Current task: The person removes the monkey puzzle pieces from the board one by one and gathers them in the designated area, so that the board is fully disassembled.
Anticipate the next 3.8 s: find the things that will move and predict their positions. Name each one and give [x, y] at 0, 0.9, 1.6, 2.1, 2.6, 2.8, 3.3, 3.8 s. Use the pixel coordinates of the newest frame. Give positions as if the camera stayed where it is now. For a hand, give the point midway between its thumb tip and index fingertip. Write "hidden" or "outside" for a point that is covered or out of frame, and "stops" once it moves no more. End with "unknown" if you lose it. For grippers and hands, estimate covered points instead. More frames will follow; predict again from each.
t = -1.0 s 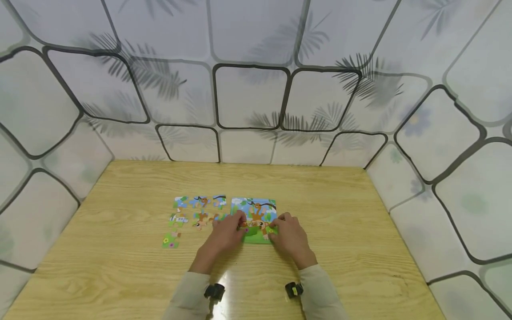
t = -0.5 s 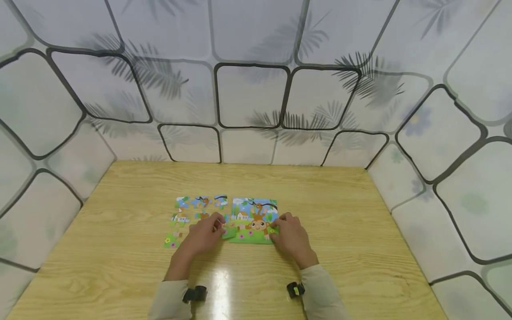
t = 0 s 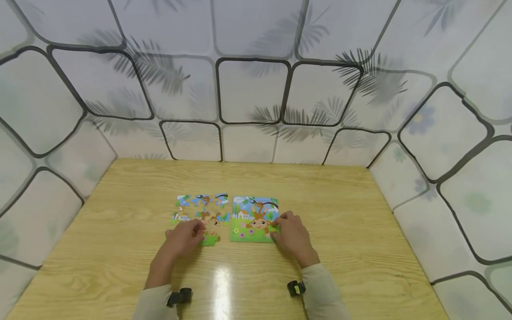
green corner puzzle piece with yellow flower: [269, 235] [269, 235] [269, 235] [269, 235] [274, 228] [273, 225] [253, 226] [231, 228]
left hand: [205, 234] [208, 221] [258, 221] [269, 223] [269, 220] [267, 219] [250, 219] [229, 224]

